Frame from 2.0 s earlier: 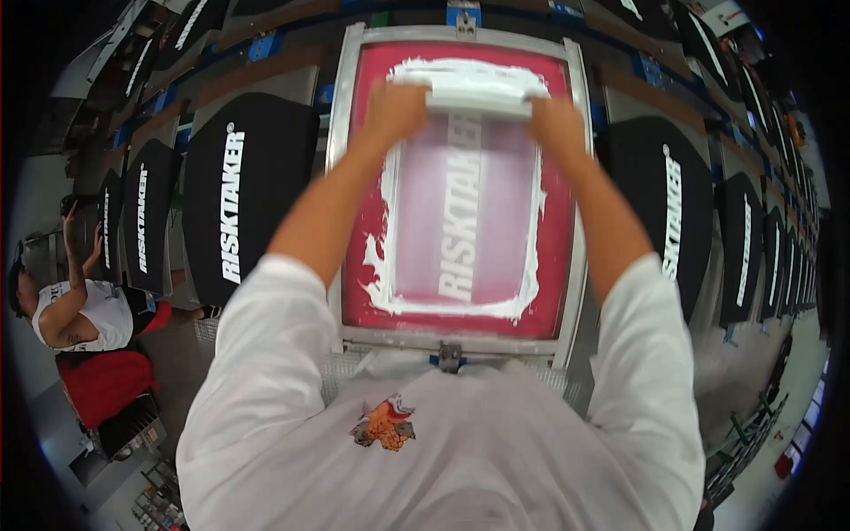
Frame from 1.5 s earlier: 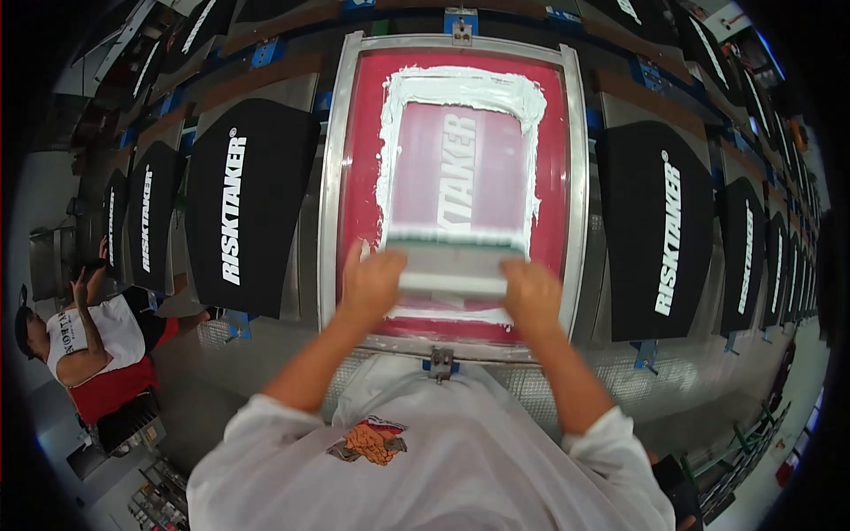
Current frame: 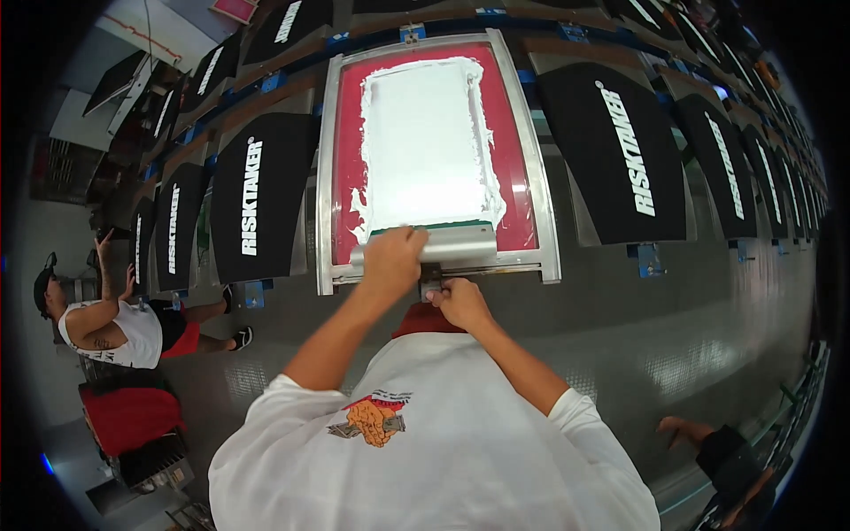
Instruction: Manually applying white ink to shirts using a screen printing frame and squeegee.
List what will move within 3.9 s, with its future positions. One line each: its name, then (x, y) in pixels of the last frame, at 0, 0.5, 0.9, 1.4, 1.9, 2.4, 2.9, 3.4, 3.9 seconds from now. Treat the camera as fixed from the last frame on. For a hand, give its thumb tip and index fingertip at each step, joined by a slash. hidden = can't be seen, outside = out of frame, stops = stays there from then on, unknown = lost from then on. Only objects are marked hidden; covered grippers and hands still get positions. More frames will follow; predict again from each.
red mesh printing screen with metal frame: (425, 153) (433, 158) (540, 146) (605, 146) (612, 152) (609, 151) (626, 140) stops
metal squeegee with green blade: (428, 247) (346, 179) (451, 149) (554, 146) (602, 78) (638, 150) (656, 218) (619, 149) (653, 235)
left hand: (412, 255)/(422, 239) (338, 181)/(337, 183) (450, 152)/(440, 148) (560, 145)/(543, 145) (601, 91)/(589, 72) (617, 147)/(627, 136) (630, 221)/(636, 207) (588, 139)/(589, 138) (620, 241)/(625, 232)
right hand: (430, 297)/(442, 299) (554, 216)/(543, 238) (651, 239)/(633, 252) (698, 209)/(686, 225) (651, 296)/(644, 298) (639, 283)/(638, 291) (679, 250)/(679, 215) (646, 150)/(643, 151) (677, 229)/(674, 228)

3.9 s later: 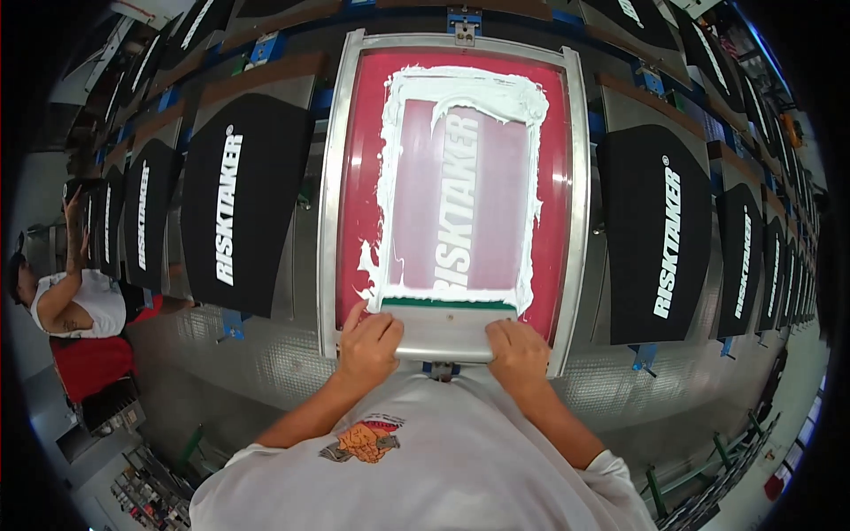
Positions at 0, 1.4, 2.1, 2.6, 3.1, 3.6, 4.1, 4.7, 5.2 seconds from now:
red mesh printing screen with metal frame: (456, 192) (456, 192) (467, 193) (458, 205) (561, 222) (662, 241) (666, 241) (653, 230) (658, 230)
metal squeegee with green blade: (445, 332) (465, 59) (453, 292) (358, 220) (434, 233) (605, 234) (645, 201) (678, 254) (661, 321)
left hand: (389, 331)/(399, 323) (446, 77)/(455, 54) (433, 296)/(446, 284) (356, 225)/(348, 213) (432, 242)/(423, 224) (614, 239)/(595, 225) (649, 218)/(635, 191) (663, 255)/(675, 239) (632, 327)/(638, 313)
right hand: (499, 328)/(492, 326) (494, 296)/(494, 292) (435, 360)/(443, 359) (522, 347)/(517, 339) (624, 333)/(612, 329) (696, 313)/(681, 315) (667, 355)/(665, 343) (625, 369)/(621, 369) (682, 316)/(687, 306)

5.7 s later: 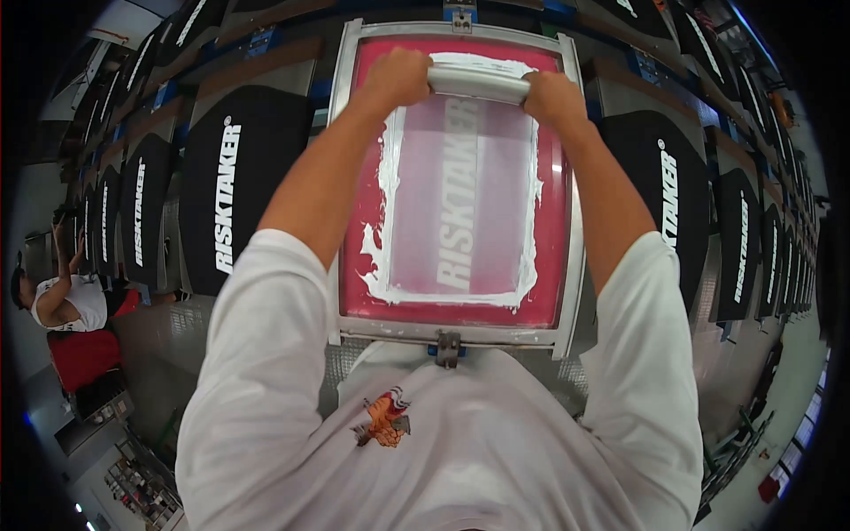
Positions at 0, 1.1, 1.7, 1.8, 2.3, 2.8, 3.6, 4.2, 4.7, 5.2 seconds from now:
red mesh printing screen with metal frame: (457, 182) (457, 182) (457, 182) (457, 182) (455, 179) (457, 176) (573, 191) (569, 186) (575, 197) (578, 189)
metal squeegee with green blade: (475, 85) (456, 273) (469, 55) (473, 38) (456, 145) (415, 208) (501, 203) (499, 211) (598, 113) (612, 288)
left hand: (426, 86)/(424, 70) (395, 277)/(405, 268) (451, 62)/(455, 44) (456, 53)/(461, 34) (445, 153)/(456, 138) (414, 221)/(390, 195) (507, 209)/(491, 194) (501, 215)/(485, 201) (578, 117)/(588, 100) (580, 290)/(602, 271)
right hand: (533, 95)/(527, 87) (514, 285)/(504, 268) (517, 175)/(532, 158) (505, 321)/(498, 328) (440, 352)/(446, 349) (452, 354)/(461, 346) (664, 314)/(646, 311) (659, 299)/(646, 300) (557, 370)/(558, 366) (563, 355)/(562, 349)

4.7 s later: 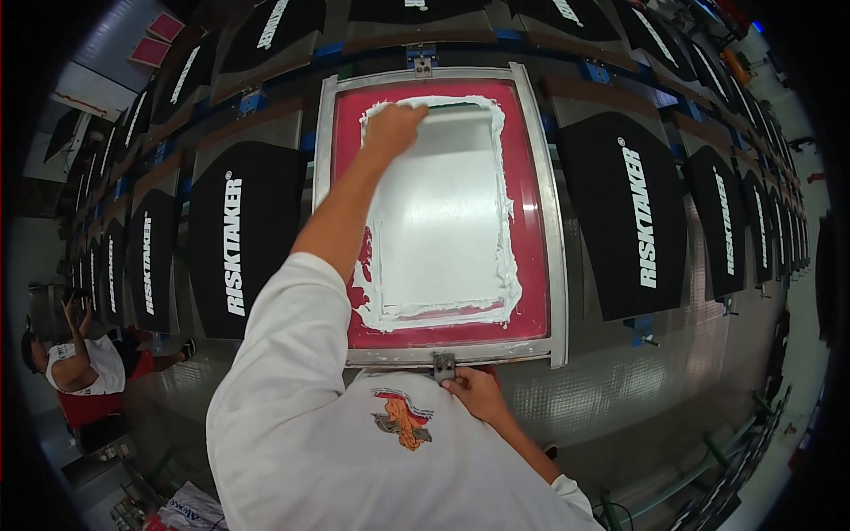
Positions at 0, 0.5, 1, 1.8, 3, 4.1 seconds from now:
metal squeegee with green blade: (430, 125) (444, 290) (451, 309) (448, 336) (441, 99) (453, 327)
left hand: (409, 137)/(417, 117) (401, 299)/(423, 276) (400, 315)/(412, 300) (387, 343)/(396, 334) (392, 110)/(394, 102) (434, 333)/(447, 317)
right hand: (442, 385)/(449, 381) (444, 369)/(447, 364) (486, 292)/(491, 270) (511, 343)/(496, 324) (494, 115)/(485, 96) (441, 364)/(448, 359)

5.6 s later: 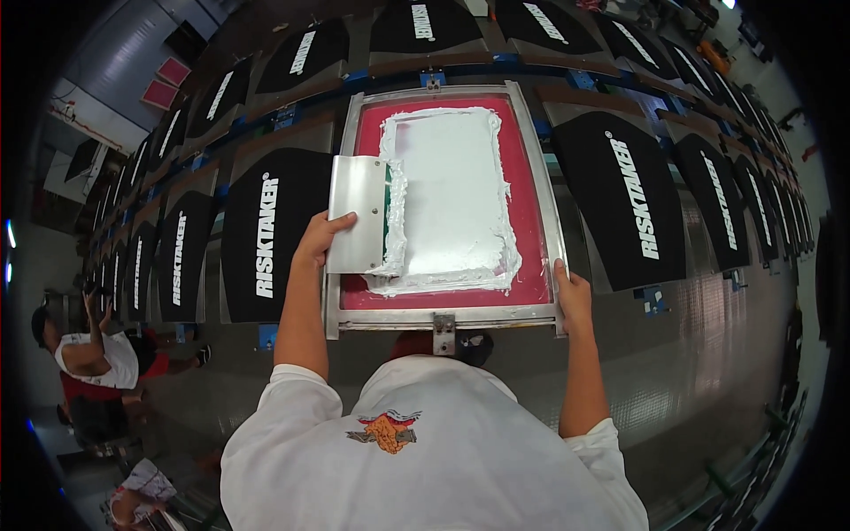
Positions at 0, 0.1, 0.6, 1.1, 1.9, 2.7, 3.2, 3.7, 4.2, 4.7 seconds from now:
metal squeegee with green blade: (357, 215) (367, 220) (443, 111) (457, 239) (446, 137) (449, 149) (447, 169) (442, 101) (439, 157) (440, 234)
left hand: (358, 215)/(357, 214) (362, 220)/(360, 219) (429, 120)/(432, 108) (423, 246)/(440, 229) (409, 145)/(412, 142) (407, 156)/(411, 146) (405, 175)/(410, 168) (426, 115)/(428, 99) (428, 165)/(434, 151) (434, 247)/(416, 234)
right hand: (558, 260)/(554, 276) (560, 255)/(559, 270) (460, 363)/(465, 365) (467, 350)/(479, 344) (488, 138)/(487, 136) (490, 157)/(489, 145) (491, 170)/(483, 159) (505, 259)/(506, 268) (456, 355)/(461, 353) (457, 349)/(461, 346)

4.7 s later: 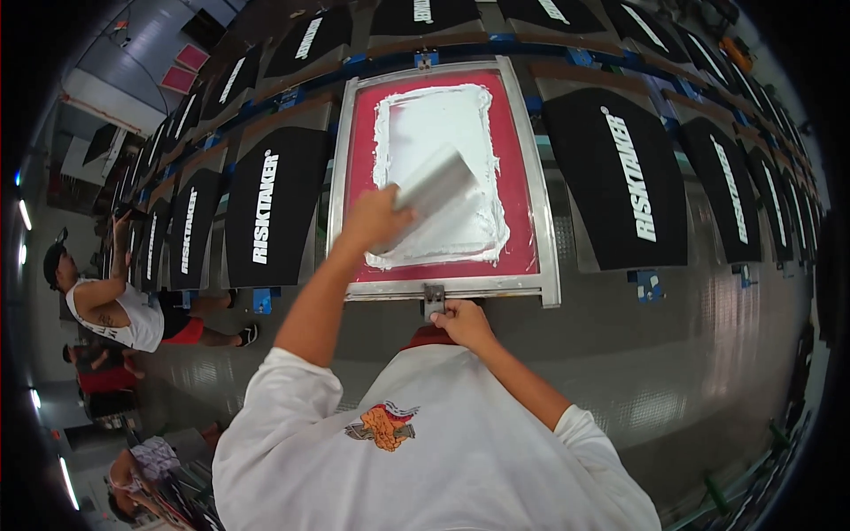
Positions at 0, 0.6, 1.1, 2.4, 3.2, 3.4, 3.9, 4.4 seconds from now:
red mesh printing screen with metal frame: (434, 173) (454, 186) (520, 168) stops
metal squeegee with green blade: (418, 200) (368, 197) (429, 169) (528, 183) (531, 247) (530, 251) (524, 263) (528, 253)
left hand: (412, 213)/(396, 201) (364, 201)/(364, 198) (426, 171)/(424, 172) (488, 182)/(509, 165) (485, 256)/(508, 235) (485, 257)/(508, 239) (467, 264)/(471, 264) (465, 246)/(473, 235)
right hand: (435, 318)/(440, 316) (577, 259)/(569, 268) (639, 259)/(630, 273) (524, 329)/(531, 331) (520, 322)/(521, 323) (536, 332)/(540, 324) (576, 252)/(572, 250) (597, 260)/(585, 249)

